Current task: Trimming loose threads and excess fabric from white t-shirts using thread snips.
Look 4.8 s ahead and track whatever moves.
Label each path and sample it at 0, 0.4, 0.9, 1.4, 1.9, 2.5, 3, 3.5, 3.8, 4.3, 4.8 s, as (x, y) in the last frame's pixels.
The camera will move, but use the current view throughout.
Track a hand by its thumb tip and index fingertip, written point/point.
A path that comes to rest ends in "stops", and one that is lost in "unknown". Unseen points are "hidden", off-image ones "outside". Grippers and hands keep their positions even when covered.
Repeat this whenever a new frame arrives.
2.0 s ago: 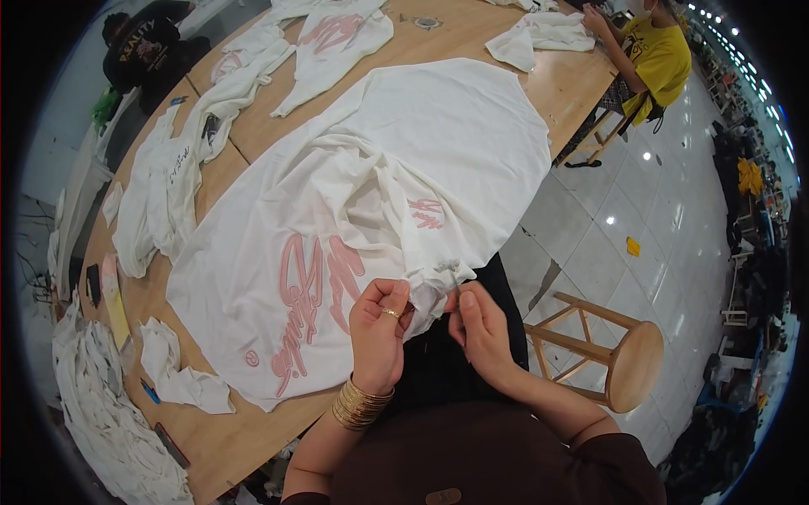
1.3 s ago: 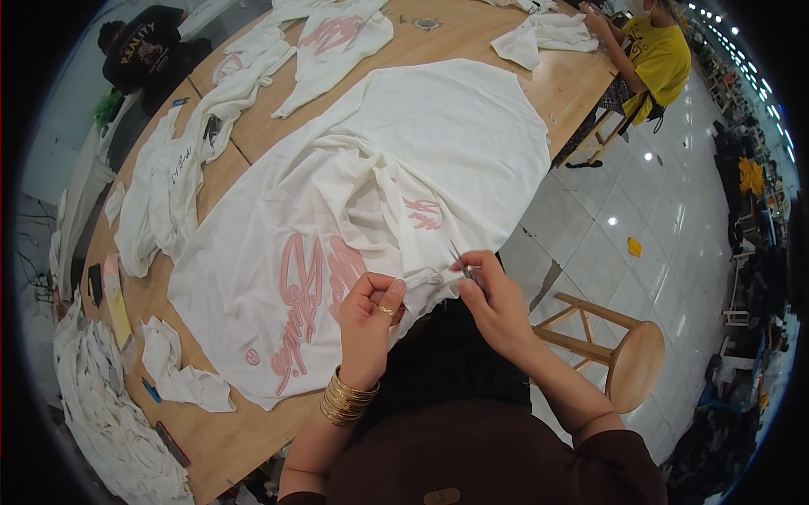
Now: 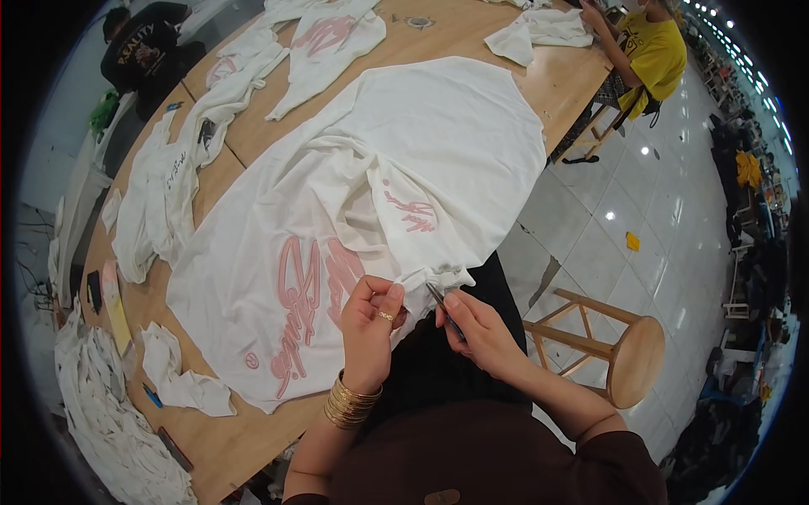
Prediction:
blue-handled thread snips: (445, 311) (465, 279) (467, 277) (413, 205) (455, 283) (447, 298) (444, 301) (446, 309) (442, 310) (448, 297) (462, 264)
left hand: (397, 287)/(395, 296) (396, 288)/(393, 297) (363, 281)/(362, 285) (407, 288)/(407, 294) (381, 264)/(386, 275) (404, 280)/(405, 288) (410, 288)/(401, 295) (401, 280)/(408, 285) (400, 279)/(410, 285) (403, 281)/(413, 283) (399, 284)/(401, 283)
right hand: (449, 297)/(444, 326) (453, 285)/(452, 291) (446, 273)/(448, 260) (423, 197)/(416, 177) (433, 296)/(446, 280) (446, 302)/(436, 312) (445, 290)/(433, 314) (450, 290)/(446, 325) (446, 293)/(441, 328) (447, 287)/(443, 310) (452, 267)/(461, 256)

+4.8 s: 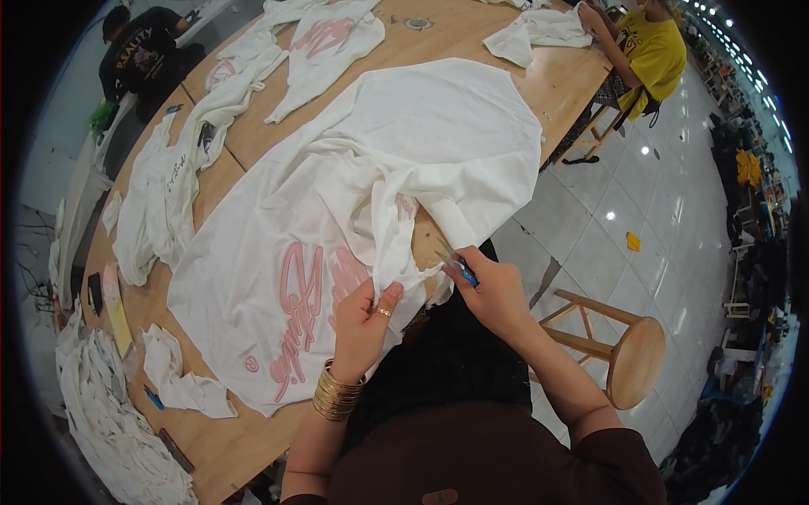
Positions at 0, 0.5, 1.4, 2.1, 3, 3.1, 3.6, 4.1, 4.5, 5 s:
blue-handled thread snips: (460, 266) (440, 297) (448, 302) (446, 303) (439, 312) (440, 312) (438, 304) (439, 310) (436, 312) (449, 286)
left hand: (397, 287)/(399, 286) (401, 294)/(401, 290) (394, 295)/(399, 287) (394, 298)/(401, 288) (383, 299)/(389, 278) (386, 300)/(390, 279) (389, 303)/(395, 289) (378, 300)/(381, 271) stops
right hand: (450, 270)/(459, 259) (448, 294)/(442, 319) (456, 281)/(451, 314) (452, 281)/(444, 314) (445, 297)/(436, 321) (445, 299)/(436, 323) (448, 282)/(432, 319) (451, 287)/(437, 322) (446, 291)/(432, 328) (440, 279)/(439, 277)

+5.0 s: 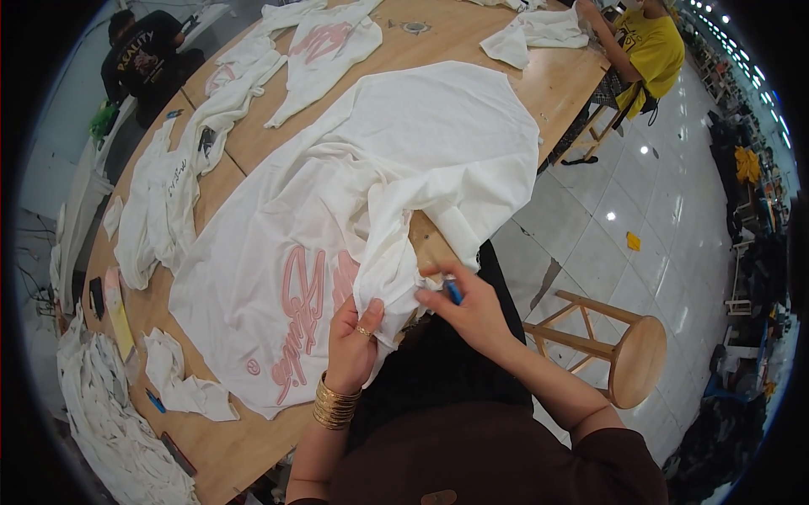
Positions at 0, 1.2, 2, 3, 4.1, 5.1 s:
blue-handled thread snips: (449, 287) (439, 298) (454, 284) (447, 295) (471, 273) (477, 265)
left hand: (375, 301)/(379, 274) (396, 298)/(390, 272) (401, 292)/(401, 274) (398, 293)/(395, 270) (424, 284)/(420, 266) (413, 284)/(412, 269)
right hand: (440, 279)/(439, 278) (440, 305)/(441, 327) (460, 270)/(445, 302) (449, 283)/(439, 311) (451, 276)/(465, 276) (465, 279)/(463, 274)

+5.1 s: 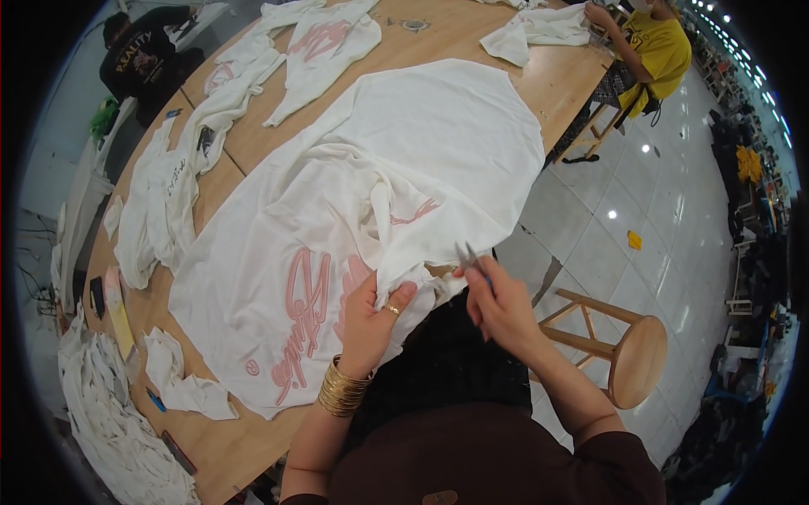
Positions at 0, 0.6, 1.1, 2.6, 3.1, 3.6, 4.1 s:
blue-handled thread snips: (475, 265) (453, 297) (449, 304) (445, 302) (461, 283) (492, 253) (453, 299)
right hand: (463, 279)/(461, 274) (453, 307)/(452, 318) (458, 289)/(444, 313) (455, 304)/(454, 327) (464, 291)/(460, 308) (480, 259)/(487, 254) (457, 311)/(456, 329)

